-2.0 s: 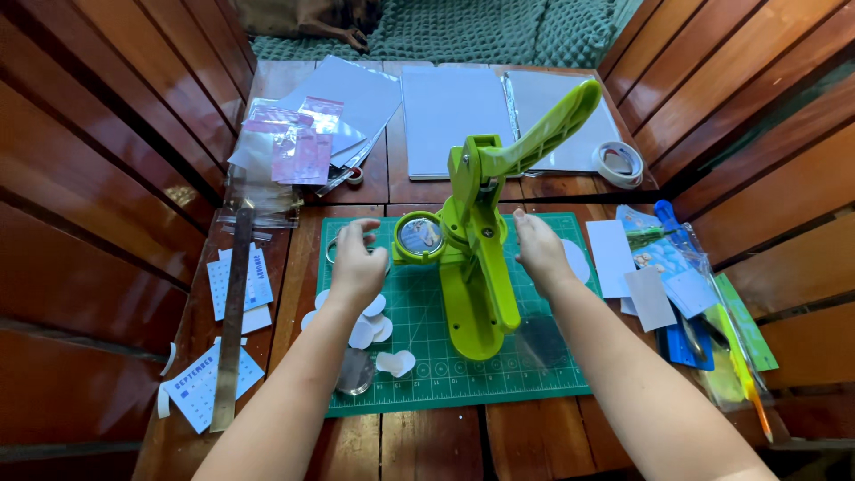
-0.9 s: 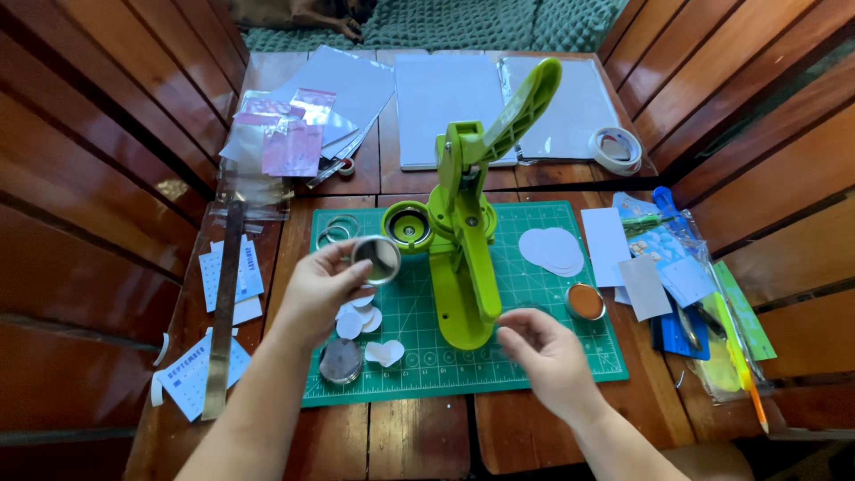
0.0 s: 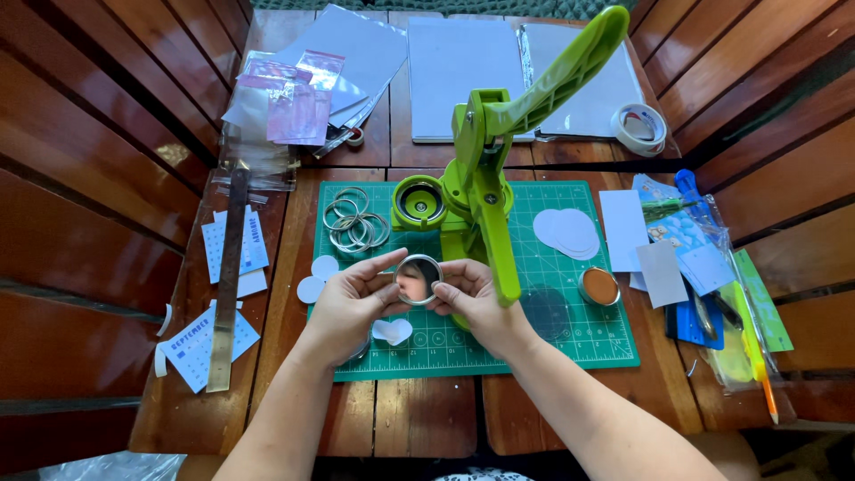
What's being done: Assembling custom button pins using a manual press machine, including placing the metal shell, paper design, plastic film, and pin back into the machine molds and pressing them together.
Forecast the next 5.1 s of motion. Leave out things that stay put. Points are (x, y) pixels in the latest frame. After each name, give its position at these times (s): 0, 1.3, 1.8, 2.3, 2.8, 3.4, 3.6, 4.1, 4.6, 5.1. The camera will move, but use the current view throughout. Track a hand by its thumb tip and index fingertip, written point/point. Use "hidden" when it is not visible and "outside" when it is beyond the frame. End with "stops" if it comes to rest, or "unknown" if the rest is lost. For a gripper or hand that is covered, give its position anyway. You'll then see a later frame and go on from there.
round photo button with mirror back: (418, 279) (405, 267) (408, 262) (411, 261) (410, 261) (409, 264) (408, 263) (369, 250) (301, 251) (298, 246)
left hand: (400, 290)/(405, 252) (383, 257)/(393, 240) (380, 266)/(392, 239) (384, 272)/(391, 237) (392, 273)/(390, 235) (391, 273)/(391, 237) (390, 273)/(391, 236) (357, 264)/(346, 221) (294, 266)/(276, 233) (286, 261)/(277, 231)
right hand: (435, 284)/(430, 268) (428, 268)/(422, 253) (433, 268)/(427, 261) (433, 270)/(430, 265) (433, 268)/(428, 264) (438, 263)/(427, 258) (438, 266)/(427, 257) (442, 281)/(431, 263) (483, 305)/(472, 297) (482, 309)/(470, 303)

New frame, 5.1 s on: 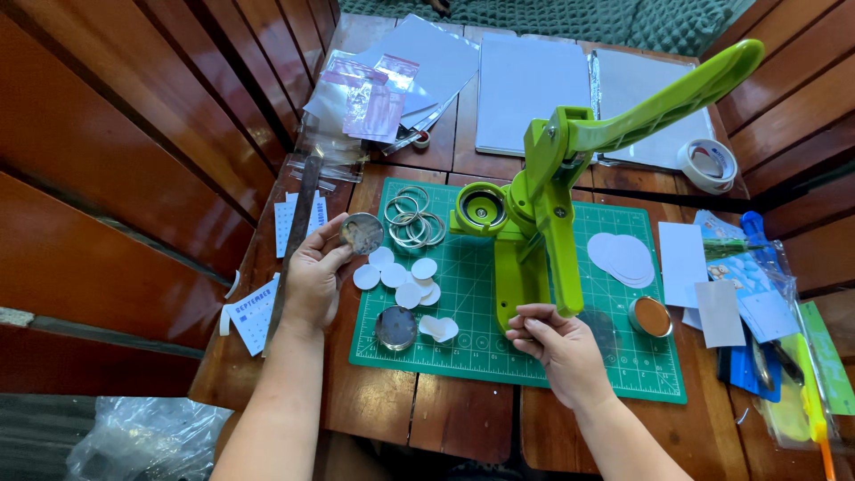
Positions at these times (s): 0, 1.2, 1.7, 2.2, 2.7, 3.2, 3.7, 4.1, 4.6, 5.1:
round photo button with mirror back: (361, 234) (376, 232) (420, 256) (520, 314) (549, 321) (635, 213) (649, 211) (637, 211) stops
left hand: (349, 246)/(345, 217) (362, 247)/(356, 216) (399, 265)/(396, 252) (491, 314)/(491, 301) (502, 318)/(501, 309) (457, 312)/(462, 305) (449, 312)/(455, 307) (453, 310)/(459, 304) (435, 297)/(440, 288) (473, 241)/(456, 180)
right hand: (530, 319)/(518, 312) (516, 326)/(507, 318) (501, 328)/(500, 304) (500, 339)/(523, 284) (527, 338)/(533, 313) (618, 233)/(635, 201) (650, 216)/(649, 201) (635, 221)/(649, 220) (614, 274)/(631, 239) (618, 271)/(636, 237)

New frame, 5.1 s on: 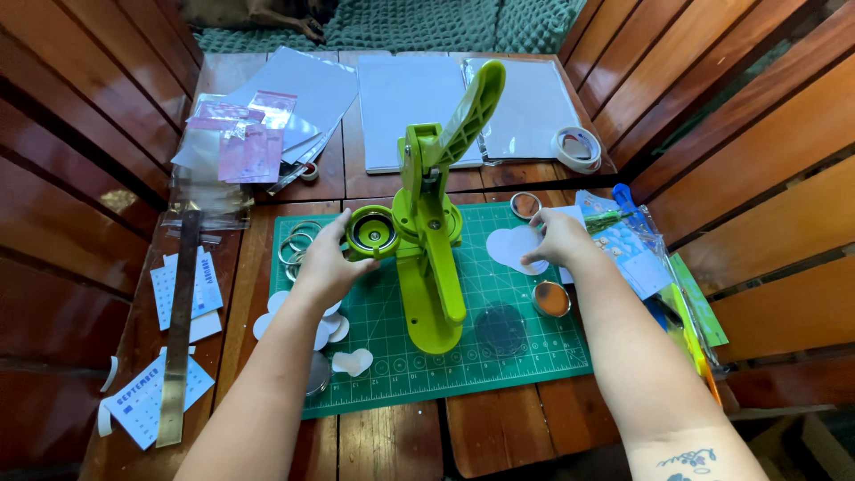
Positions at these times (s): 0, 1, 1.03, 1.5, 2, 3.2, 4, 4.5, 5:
round metal button shell: (550, 298) (552, 295) (553, 293) (494, 304) (498, 307) (508, 220) (478, 215) stops
left hand: (375, 266)/(346, 208) (397, 269)/(365, 238) (395, 271)/(363, 243) (468, 306)/(465, 299) (488, 314)/(476, 308) (465, 311)/(469, 307) (430, 312)/(435, 299) (432, 315)/(436, 303) (433, 318)/(439, 309)
right hand: (521, 263)/(532, 228) (558, 319)/(538, 283) (558, 317)/(540, 279) (500, 334)/(505, 276) (481, 338)/(496, 279) (484, 236)/(503, 193) (478, 228)/(481, 201) (468, 236)/(471, 221) (528, 262)/(532, 232)

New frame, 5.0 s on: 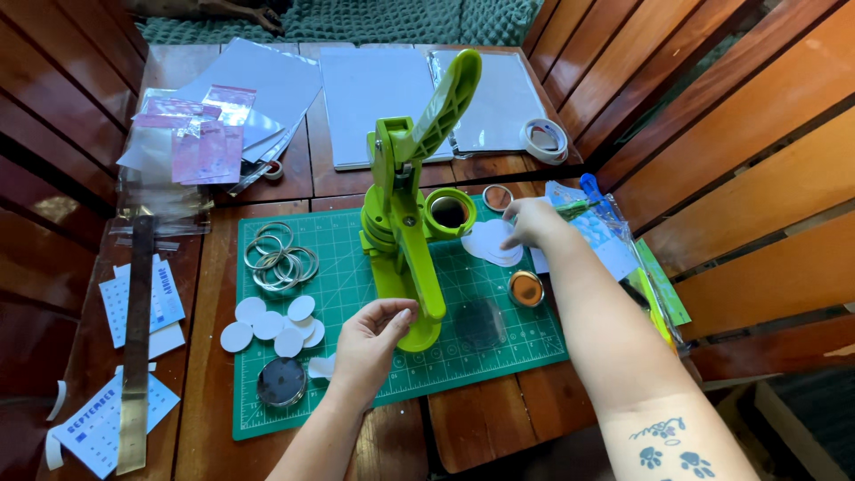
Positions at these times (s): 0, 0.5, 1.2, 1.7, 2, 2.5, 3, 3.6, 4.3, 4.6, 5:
round printed paper design: (494, 240) (494, 240) (500, 236) (468, 308) (453, 297) (456, 202) (448, 209) stops
left hand: (411, 313)/(416, 304) (414, 312)/(418, 303) (413, 317)/(417, 308) (459, 305)/(451, 292) (446, 299)/(428, 290) (426, 324)/(418, 309) stops
right hand: (501, 252)/(504, 222) (498, 256)/(503, 227) (502, 256)/(505, 231) (465, 306)/(468, 305) (456, 300)/(464, 267) (469, 196)/(475, 181) (456, 205)/(453, 190) (454, 202)/(450, 194) (488, 294)/(489, 277) (491, 337)/(478, 299) (490, 335)/(473, 302)

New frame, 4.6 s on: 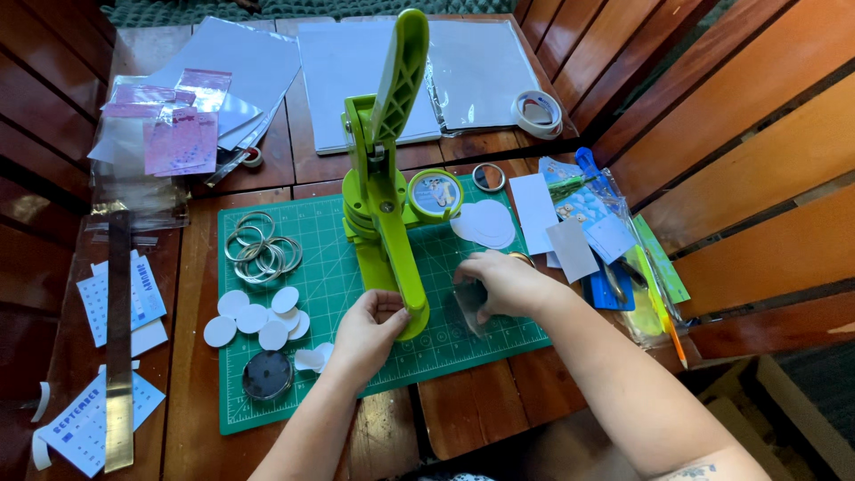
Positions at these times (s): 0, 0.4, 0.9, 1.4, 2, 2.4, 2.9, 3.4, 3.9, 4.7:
clear plastic film circle: (470, 309) (469, 308) (466, 301) (472, 300) (439, 190) stops
left hand: (410, 315)/(404, 300) (407, 314)/(402, 299) (407, 314)/(400, 300) (407, 313)/(400, 300) (406, 315)/(399, 301) (407, 313)/(399, 301) (408, 313)/(399, 301) (408, 313)/(399, 302) (409, 313)/(399, 300) (368, 278)/(362, 267)
right hand: (481, 324)/(467, 285) (481, 321)/(463, 289) (479, 319)/(455, 286) (484, 287)/(477, 283) (453, 179)/(459, 163) (440, 192)/(449, 173) (451, 182)/(449, 171) (438, 204)/(432, 186) (462, 183)/(454, 177) (473, 185)/(460, 181)

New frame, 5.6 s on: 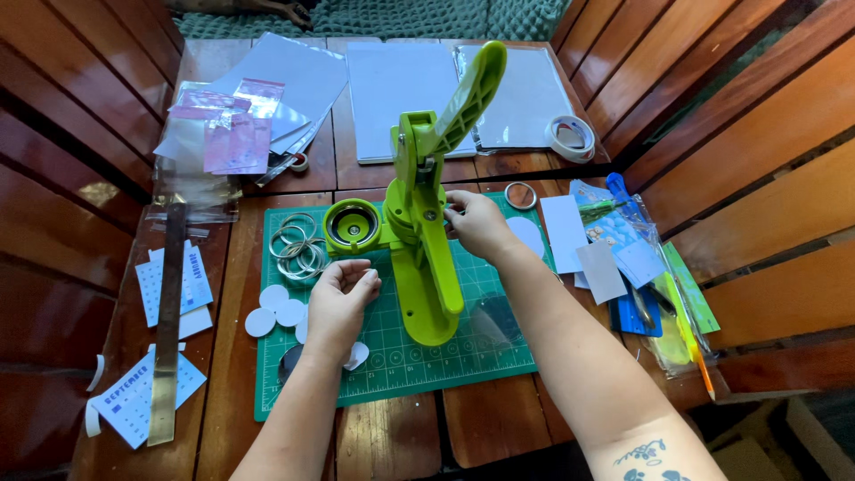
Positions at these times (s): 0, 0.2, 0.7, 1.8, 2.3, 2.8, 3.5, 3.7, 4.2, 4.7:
green button press machine: (421, 214) (422, 212) (420, 214) (411, 215) (391, 217) (397, 218) (403, 219) (408, 219) (396, 219) (412, 217)
left hand: (374, 274)/(370, 264) (362, 260)/(356, 250) (373, 210)/(364, 183) (420, 211)/(463, 237) (397, 162)/(443, 190) (431, 171)/(464, 183) (436, 172)/(456, 216) (450, 182)/(459, 221) (448, 177)/(467, 211) (470, 191)/(470, 226)
right hand: (444, 209)/(433, 199) (443, 209)/(431, 199) (545, 58)/(523, 69) (435, 213)/(492, 215) (470, 220)/(486, 213) (467, 221)/(479, 228) (465, 235)/(485, 241) (466, 229)/(490, 242) (433, 256)/(445, 254) (459, 268)/(470, 254)

